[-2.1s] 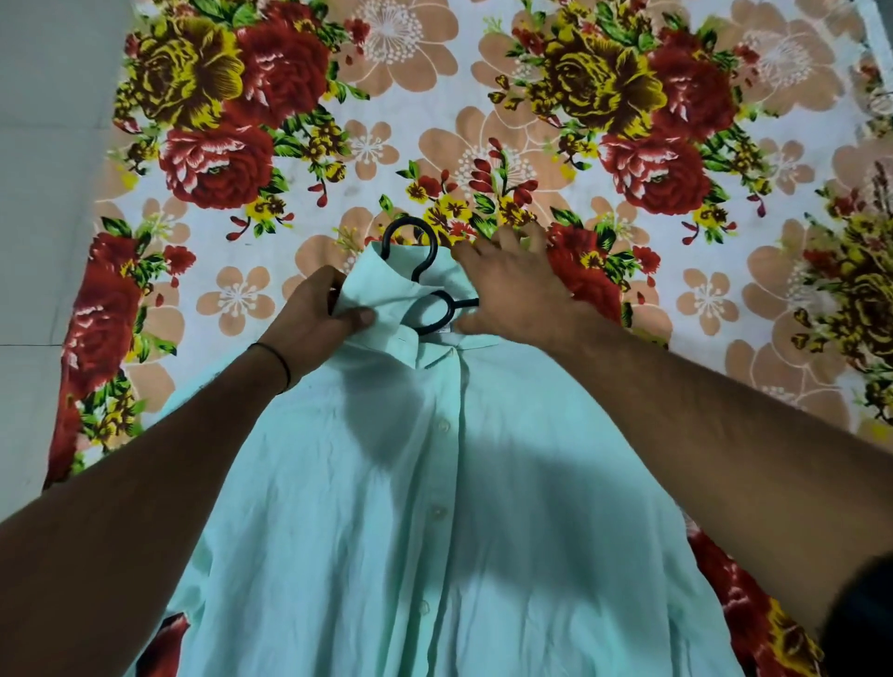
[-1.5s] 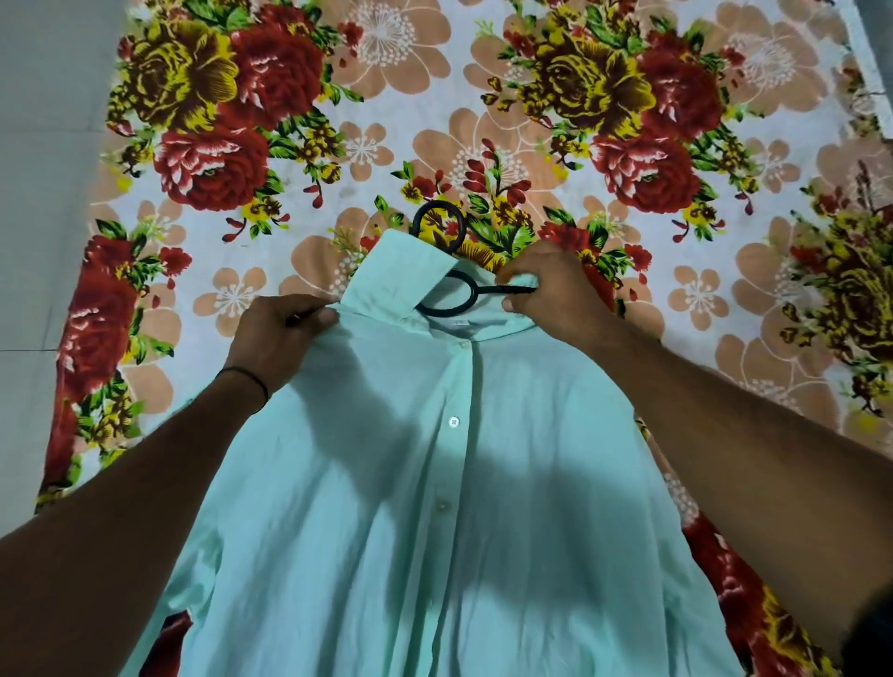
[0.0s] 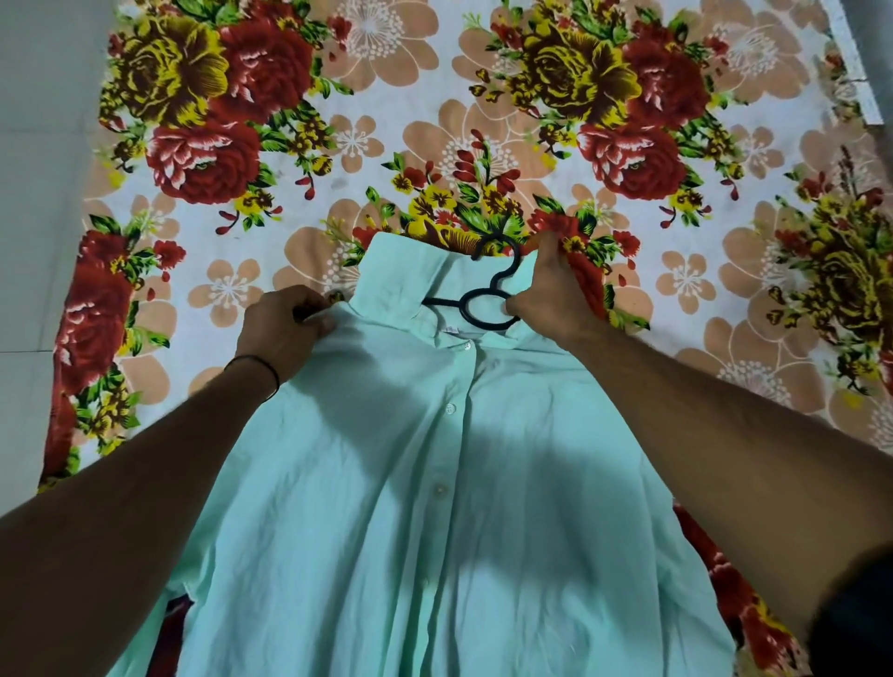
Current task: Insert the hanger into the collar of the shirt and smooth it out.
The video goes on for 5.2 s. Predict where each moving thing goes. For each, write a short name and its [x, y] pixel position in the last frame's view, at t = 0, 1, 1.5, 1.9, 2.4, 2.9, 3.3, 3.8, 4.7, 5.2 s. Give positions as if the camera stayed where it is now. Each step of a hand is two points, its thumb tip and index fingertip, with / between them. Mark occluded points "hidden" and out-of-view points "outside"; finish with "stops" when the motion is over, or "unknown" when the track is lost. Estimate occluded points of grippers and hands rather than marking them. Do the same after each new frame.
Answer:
mint green button-up shirt: [440, 491] [420, 664] hidden hidden hidden hidden hidden hidden hidden hidden
black plastic hanger: [488, 309] [551, 232] hidden hidden hidden hidden hidden hidden hidden hidden
left hand: [332, 319]/[326, 305] [162, 243]/[204, 206] unknown
right hand: [510, 307]/[534, 246] [592, 101]/[607, 86] unknown

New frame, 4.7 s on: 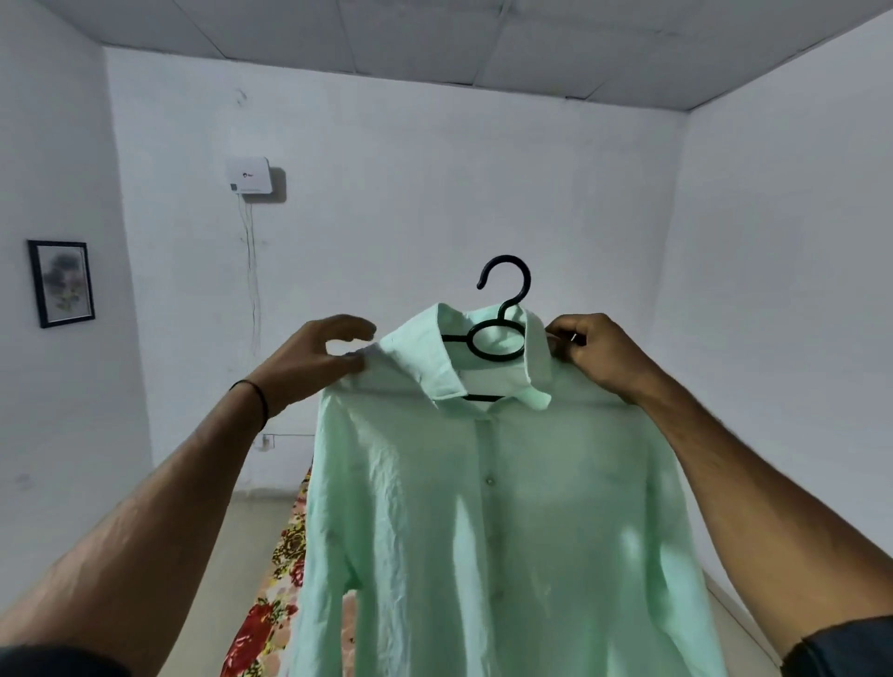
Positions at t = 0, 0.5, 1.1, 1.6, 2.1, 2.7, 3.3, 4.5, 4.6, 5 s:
mint green button-up shirt: [491, 523] [461, 521] [449, 513] [461, 484] [440, 483] [458, 519] [525, 552] [508, 513] [504, 505] [468, 467]
black plastic hanger: [497, 339] [476, 335] [458, 314] [444, 277] [445, 294] [488, 346] [506, 375] [505, 361] [499, 358] [464, 335]
left hand: [360, 364]/[378, 340] [340, 330]/[347, 336] [324, 318]/[330, 323] [319, 298]/[321, 309] [313, 302]/[318, 308] [364, 329]/[370, 331] [392, 404]/[395, 399] [443, 357]/[429, 367] [439, 354]/[424, 364] [403, 332]/[397, 342]
right hand: [540, 336]/[537, 346] [584, 359]/[586, 378] [614, 376]/[613, 381] [620, 336]/[612, 338] [620, 374]/[616, 380] [549, 367]/[548, 379] [579, 379]/[566, 384] [554, 367]/[550, 375] stops

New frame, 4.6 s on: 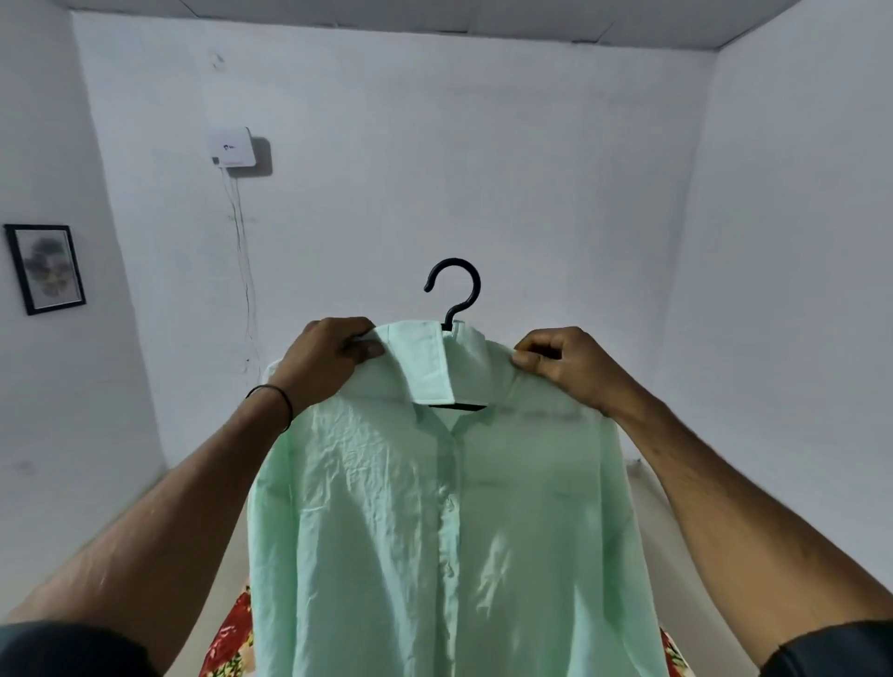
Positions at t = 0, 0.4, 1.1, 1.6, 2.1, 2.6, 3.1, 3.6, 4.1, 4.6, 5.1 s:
mint green button-up shirt: [449, 526] [418, 474] [408, 444] [426, 498] outside outside [419, 595] [432, 631] stops
black plastic hanger: [449, 345] [403, 308] [379, 301] [413, 363] [526, 502] [388, 530] [401, 428] [415, 509] [411, 527] [416, 523] [417, 523]
left hand: [377, 342]/[355, 354] [343, 315]/[335, 327] [323, 335]/[322, 346] [312, 376]/[309, 386] [230, 429]/[229, 438] [225, 446]/[227, 452] [338, 451]/[333, 458] [379, 531]/[375, 532] [374, 554]/[372, 556] [374, 554]/[374, 552] [422, 533]/[408, 537]
right hand: [512, 355]/[511, 364] [524, 346]/[525, 358] [482, 323]/[499, 334] [510, 369]/[530, 385] [585, 399]/[615, 430] [537, 425]/[570, 451] [470, 447]/[468, 452] [465, 517]/[465, 524] [457, 548]/[457, 555] [455, 548]/[456, 555] [430, 540]/[436, 541]

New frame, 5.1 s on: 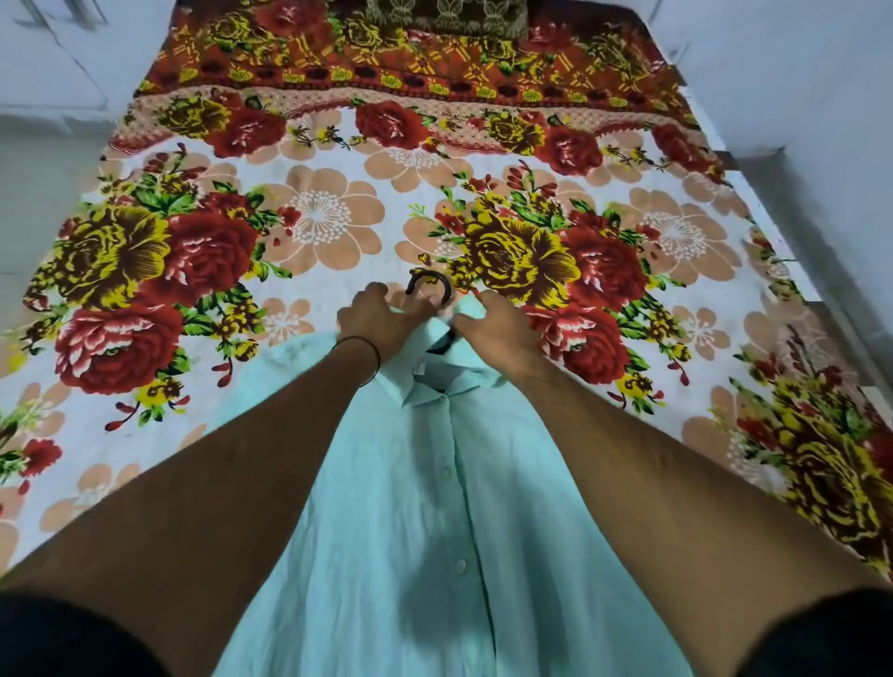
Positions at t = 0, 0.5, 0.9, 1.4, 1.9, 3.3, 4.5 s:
mint green button-up shirt: [453, 537] [454, 547] [450, 554] stops
left hand: [431, 299]/[394, 299] [379, 332]/[364, 323] [371, 338]/[377, 333] [377, 311]/[368, 313] [374, 325]/[376, 348] [384, 324]/[373, 328] [368, 330]/[368, 333]
right hand: [451, 315]/[466, 315] [454, 336]/[474, 345] [482, 321]/[487, 317] [489, 330]/[494, 328] [514, 334]/[499, 339] [469, 334]/[491, 347] [553, 371]/[545, 352]

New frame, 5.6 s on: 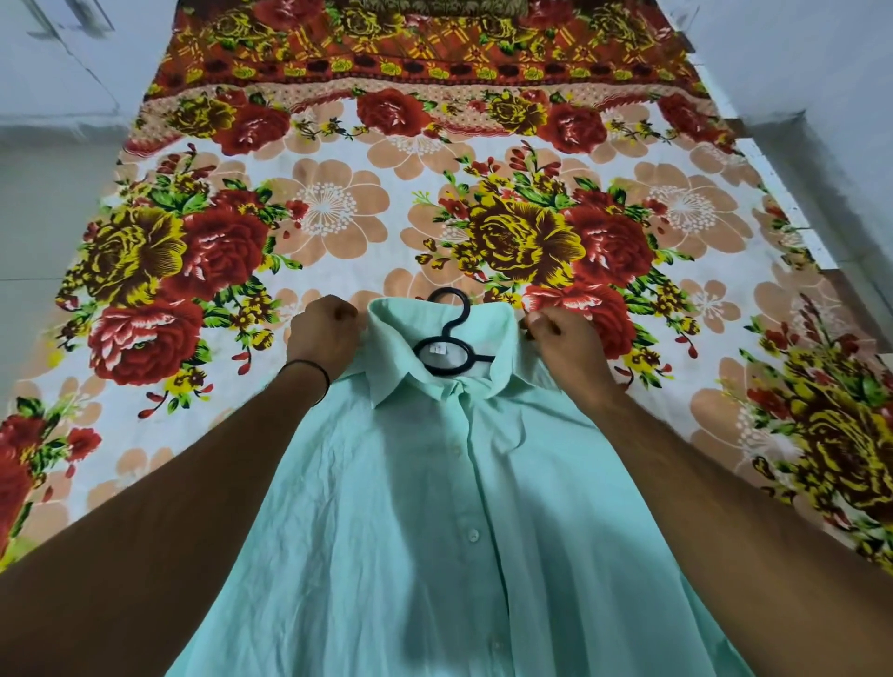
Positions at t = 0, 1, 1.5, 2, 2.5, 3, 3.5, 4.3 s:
mint green button-up shirt: [465, 528] [467, 529] [468, 590] outside outside outside outside outside
black plastic hanger: [445, 356] [465, 319] stops
left hand: [345, 319]/[358, 321] [339, 336]/[341, 328] [428, 513]/[432, 482] outside outside outside outside outside
right hand: [535, 314]/[527, 334] [554, 332]/[556, 319] [531, 486]/[526, 451] outside outside outside outside outside

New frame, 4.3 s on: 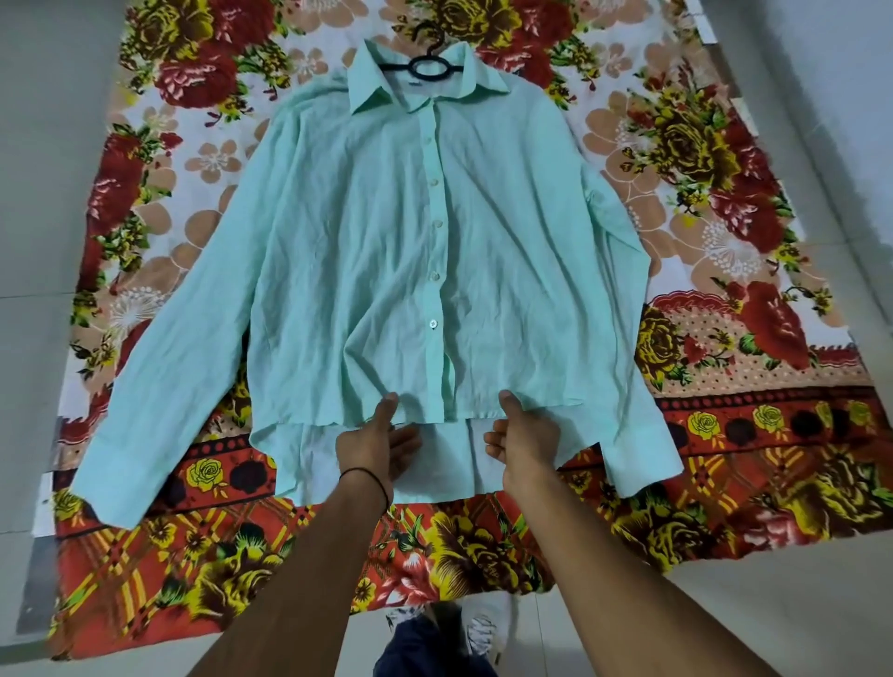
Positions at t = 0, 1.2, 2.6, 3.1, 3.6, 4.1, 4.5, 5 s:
mint green button-up shirt: [423, 268] [427, 271] [425, 265] [423, 269] [425, 268] [426, 280] [426, 280] [434, 245]
left hand: [397, 400]/[401, 423] [430, 384]/[415, 397] [228, 420]/[224, 432] [213, 409]/[229, 422] [411, 429]/[397, 392] [372, 322]/[374, 327] [361, 186]/[365, 196] [346, 92]/[338, 81]
right hand: [503, 399]/[497, 413] [495, 405]/[500, 394] [606, 395]/[627, 382] [631, 393]/[635, 393] [485, 431]/[485, 393] [459, 323]/[460, 324] [457, 186]/[457, 191] [473, 91]/[479, 76]

